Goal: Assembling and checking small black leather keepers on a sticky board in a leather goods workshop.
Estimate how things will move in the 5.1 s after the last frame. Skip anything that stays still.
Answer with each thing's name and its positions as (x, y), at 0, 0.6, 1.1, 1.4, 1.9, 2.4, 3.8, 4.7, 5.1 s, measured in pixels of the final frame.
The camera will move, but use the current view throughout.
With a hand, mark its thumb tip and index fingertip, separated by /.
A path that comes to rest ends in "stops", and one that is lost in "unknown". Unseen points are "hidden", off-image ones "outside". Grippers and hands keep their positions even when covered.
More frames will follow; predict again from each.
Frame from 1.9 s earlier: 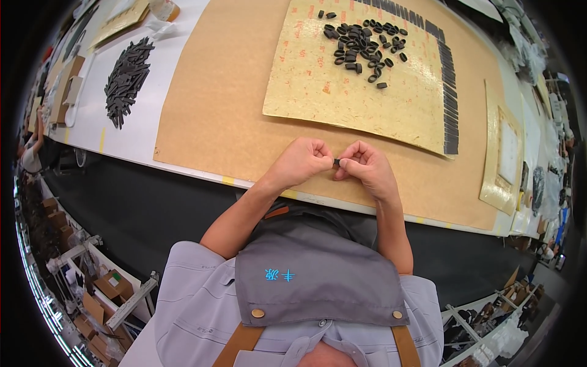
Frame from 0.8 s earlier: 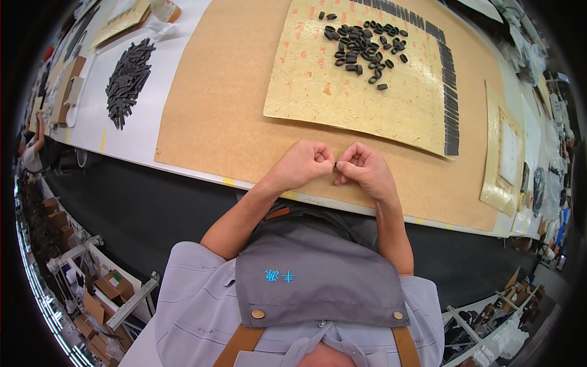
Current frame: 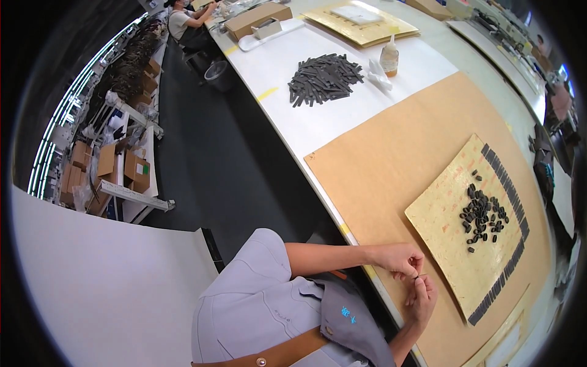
black leather keeper strip: hidden hidden (460, 319) (458, 321) (439, 301) hidden (438, 278) (423, 280) (414, 280)
black leather keeper strip: hidden hidden (463, 317) (461, 318) (442, 298) (430, 267) (424, 246) (416, 257) (412, 263)
left hand: (415, 275)/(413, 274) (417, 266)/(425, 255) (416, 245)/(428, 225) (417, 255)/(430, 234) (428, 290)/(422, 299) (433, 272)/(430, 281) (431, 253)/(427, 260) (424, 273)/(419, 276) (418, 276)/(411, 277)
right hand: (420, 278)/(415, 285) (461, 253)/(459, 263) (471, 327)/(464, 330) (468, 324)/(459, 329) (447, 311)/(446, 315) (425, 279)/(425, 281) (439, 283)/(438, 283) (426, 277)/(425, 279) (421, 282)/(421, 283)

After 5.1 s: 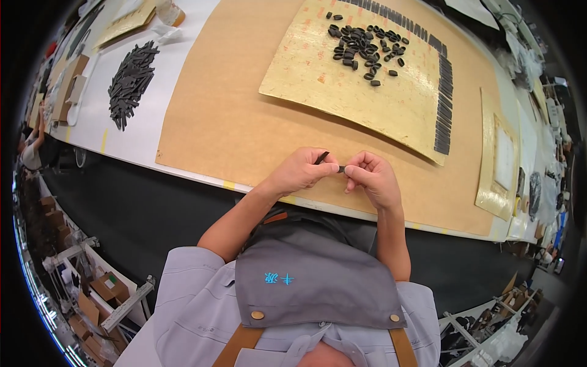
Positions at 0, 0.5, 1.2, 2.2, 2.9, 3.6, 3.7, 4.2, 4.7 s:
black leather keeper strip: (341, 170) (346, 170) (340, 173) (341, 173) (354, 141) (366, 112) (367, 108) (387, 80) (387, 80)
black leather keeper strip: (322, 158) (321, 158) (324, 160) hidden (336, 156) (312, 158) (318, 158) (356, 147) (351, 163)
right hand: (348, 167)/(350, 167) (353, 173)/(351, 166) (347, 172)/(348, 170) (346, 172)/(349, 170) (348, 169)/(349, 175) (348, 143)/(351, 151) (359, 129)/(363, 132) (361, 153)/(359, 153) (361, 163)/(360, 163)

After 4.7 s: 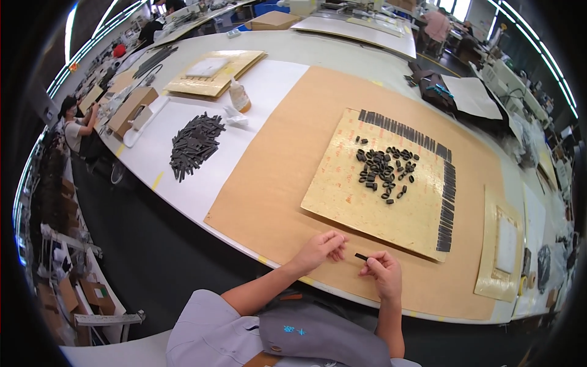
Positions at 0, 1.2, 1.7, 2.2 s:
black leather keeper strip: (363, 258) (351, 259) (350, 263) (355, 263)
left hand: (337, 234)/(342, 230) (348, 254)/(346, 259) (348, 260)/(344, 264) (347, 259)/(344, 262)
right hand: (371, 258)/(370, 258) (357, 258)/(357, 258) (354, 263)/(355, 263) (357, 265)/(358, 261)

